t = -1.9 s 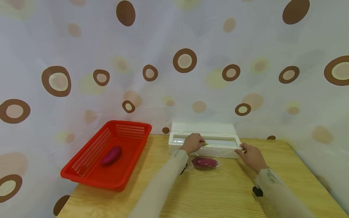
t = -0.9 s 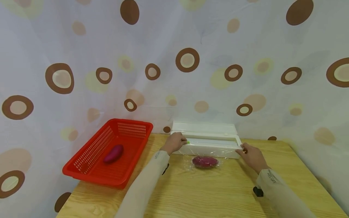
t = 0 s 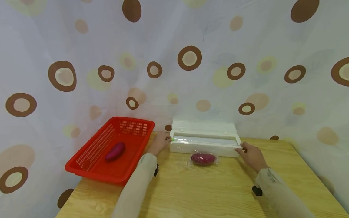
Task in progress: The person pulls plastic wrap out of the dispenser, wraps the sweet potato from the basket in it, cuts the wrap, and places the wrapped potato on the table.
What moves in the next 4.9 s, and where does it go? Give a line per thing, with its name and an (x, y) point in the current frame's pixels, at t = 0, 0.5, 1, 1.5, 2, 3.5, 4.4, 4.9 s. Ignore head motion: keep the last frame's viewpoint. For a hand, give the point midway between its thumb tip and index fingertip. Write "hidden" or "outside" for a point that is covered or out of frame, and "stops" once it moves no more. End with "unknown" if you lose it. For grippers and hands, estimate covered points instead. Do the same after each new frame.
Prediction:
purple sweet potato in plastic wrap: (203, 159) (203, 159) (203, 159) (203, 159) (204, 159) (199, 158) (196, 156) (195, 157)
left hand: (176, 138) (176, 138) (176, 138) (184, 142) (202, 157) (197, 159) (196, 156) (192, 157)
right hand: (239, 147) (239, 146) (239, 146) (233, 148) (211, 156) (206, 156) (206, 153) (203, 156)

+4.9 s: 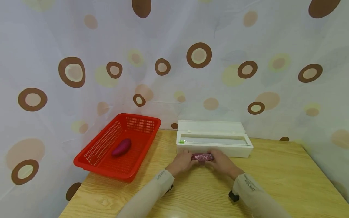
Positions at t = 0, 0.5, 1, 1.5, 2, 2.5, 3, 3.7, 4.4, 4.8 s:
purple sweet potato in plastic wrap: (202, 157) (200, 157) (200, 160) (201, 158) (200, 156) (199, 150) (193, 149) (192, 153) (195, 153) (196, 154)
left hand: (198, 156) (195, 156) (194, 157) (195, 156) (196, 153) (193, 145) (190, 148) (188, 151) (195, 150) (198, 152)
right hand: (209, 156) (207, 156) (208, 160) (209, 161) (209, 153) (205, 149) (199, 148) (197, 153) (203, 150) (206, 147)

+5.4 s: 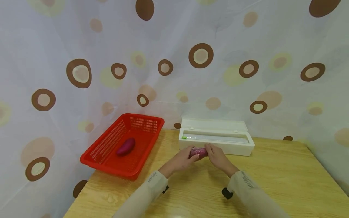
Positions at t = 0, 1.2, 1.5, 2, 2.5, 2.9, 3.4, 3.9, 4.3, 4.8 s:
purple sweet potato in plastic wrap: (198, 153) (173, 151) (166, 148) (165, 148) (159, 150) stops
left hand: (201, 151) (176, 148) (170, 146) (171, 147) (189, 135) (198, 134) (198, 136) (196, 135) (198, 137) (195, 134)
right hand: (208, 146) (203, 152) (211, 145) (227, 138) (231, 139) (230, 138) (230, 139) (232, 139) (231, 135) (231, 132)

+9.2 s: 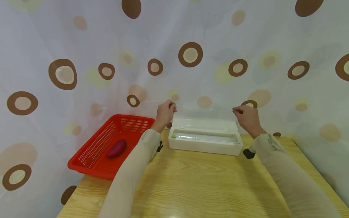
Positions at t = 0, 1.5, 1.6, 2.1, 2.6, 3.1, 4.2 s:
sheet of clear plastic wrap: (204, 122) (208, 112) (209, 113) (213, 128) (211, 163) (206, 171) (207, 173)
left hand: (179, 106) (180, 91) (180, 92) (182, 123) (185, 171) (184, 187) (179, 193)
right hand: (234, 110) (245, 95) (247, 95) (257, 123) (251, 166) (237, 187) (234, 198)

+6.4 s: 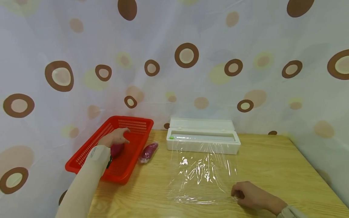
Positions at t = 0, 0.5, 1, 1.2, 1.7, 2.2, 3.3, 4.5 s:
purple sweet potato: (116, 150) (117, 149) (119, 149) (118, 149) (126, 126) (182, 148) (207, 177) (208, 182)
left hand: (137, 136) (129, 141) (128, 146) (129, 146) (136, 125) (186, 147) (210, 174) (209, 184)

